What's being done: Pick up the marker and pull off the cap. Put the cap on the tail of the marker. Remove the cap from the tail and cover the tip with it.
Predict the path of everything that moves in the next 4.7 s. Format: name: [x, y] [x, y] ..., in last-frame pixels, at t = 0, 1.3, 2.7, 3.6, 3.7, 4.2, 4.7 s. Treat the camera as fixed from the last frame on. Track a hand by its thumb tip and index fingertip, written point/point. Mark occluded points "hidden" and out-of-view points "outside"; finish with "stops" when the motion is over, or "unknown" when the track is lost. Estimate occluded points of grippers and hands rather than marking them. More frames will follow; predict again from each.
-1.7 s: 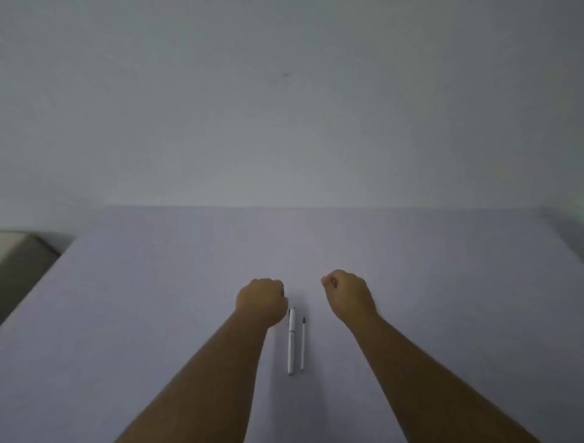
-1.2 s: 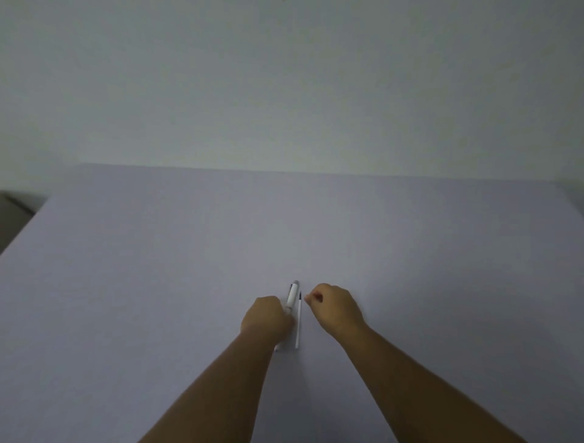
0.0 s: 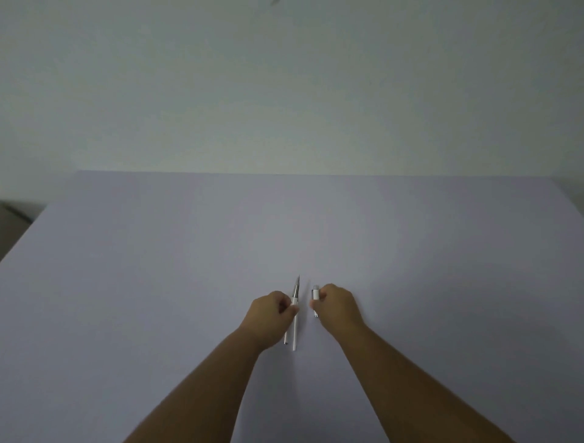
white pen barrel: [291, 318] [298, 297] [294, 292] [297, 297] [298, 296] [295, 298] [297, 301]
silver pen tip section: [297, 288] [314, 274] [305, 273] [319, 266] [317, 266] [332, 278] [328, 302]
left hand: [293, 303]/[288, 311] [302, 286]/[307, 293] [294, 282]/[297, 288] [298, 286]/[299, 293] [297, 286]/[302, 288] [296, 291]/[304, 287] [298, 296]/[305, 292]
right hand: [314, 296]/[319, 299] [306, 270]/[304, 274] [303, 264]/[303, 265] [318, 268]/[309, 256] [319, 266]/[310, 254] [330, 278]/[328, 273] [328, 305]/[329, 302]

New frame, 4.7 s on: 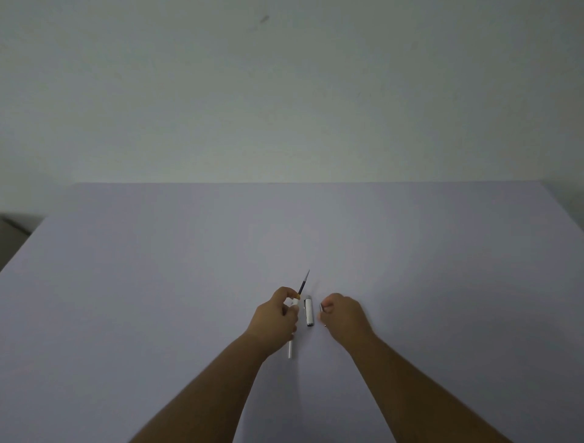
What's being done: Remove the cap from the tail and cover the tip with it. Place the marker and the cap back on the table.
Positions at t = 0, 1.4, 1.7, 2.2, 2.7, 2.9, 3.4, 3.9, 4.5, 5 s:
white pen barrel: [291, 309] [288, 307] [280, 304] [269, 309] [279, 313] [284, 313] [293, 311] [286, 313] [294, 310] [294, 307]
silver pen tip section: [323, 309] [321, 315] [321, 315] [321, 315] [321, 315] [321, 315] [321, 315] [319, 313] [321, 270] [303, 290]
white refill with black tip: [290, 342] [290, 342] [290, 342] [288, 326] [303, 283] [301, 288] [298, 302] [292, 300] [301, 298] hidden
translucent refill with dark ink: [302, 286] [333, 315] [336, 339] stops
left hand: [293, 303]/[300, 299] [290, 306]/[293, 303] [282, 301]/[282, 301] [273, 309]/[273, 305] [283, 316]/[281, 314] [290, 313]/[289, 311] [298, 313]/[297, 310] [292, 313]/[295, 301] [297, 310]/[301, 300] [298, 306]/[298, 301]
right hand: [323, 311]/[325, 309] [331, 307]/[338, 315] [320, 302]/[323, 307] [297, 325]/[297, 325] [306, 285]/[302, 291] [303, 291]/[299, 296] [301, 288]/[304, 300] [323, 305]/[327, 309] [323, 265]/[318, 271] [305, 281]/[302, 279]

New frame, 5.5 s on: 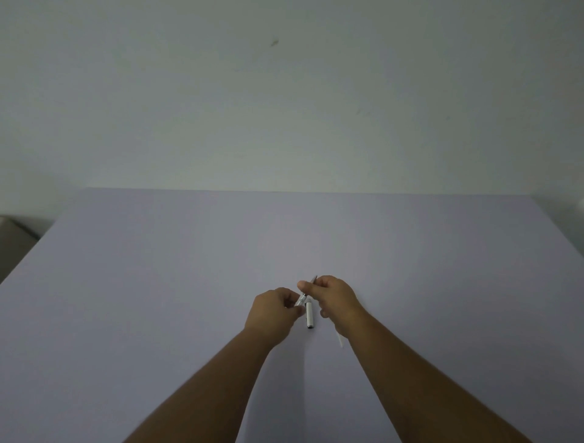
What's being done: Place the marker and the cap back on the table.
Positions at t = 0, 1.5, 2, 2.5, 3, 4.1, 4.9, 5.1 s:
white pen barrel: [297, 304] [297, 303] [298, 302] [298, 301] [297, 301] [290, 319] [294, 320] [294, 328]
white pen cap with clip: [309, 314] [309, 314] [309, 314] [309, 314] [309, 314] [310, 271] [302, 283] [299, 293]
translucent refill with dark ink: [339, 337] [339, 337] [339, 337] [339, 337] [339, 337] [339, 337] [339, 337] [332, 312]
left hand: [301, 305]/[300, 302] [304, 305]/[301, 304] [303, 305]/[301, 304] [304, 304]/[300, 305] [301, 302]/[296, 302] [300, 313]/[295, 312] [303, 309]/[298, 311] [302, 317]/[297, 315]
right hand: [299, 281]/[309, 292] [300, 282]/[301, 289] [298, 277]/[303, 289] [300, 278]/[310, 291] [297, 279]/[303, 292] [309, 268]/[306, 272] [318, 277]/[314, 285] [336, 305]/[338, 307]

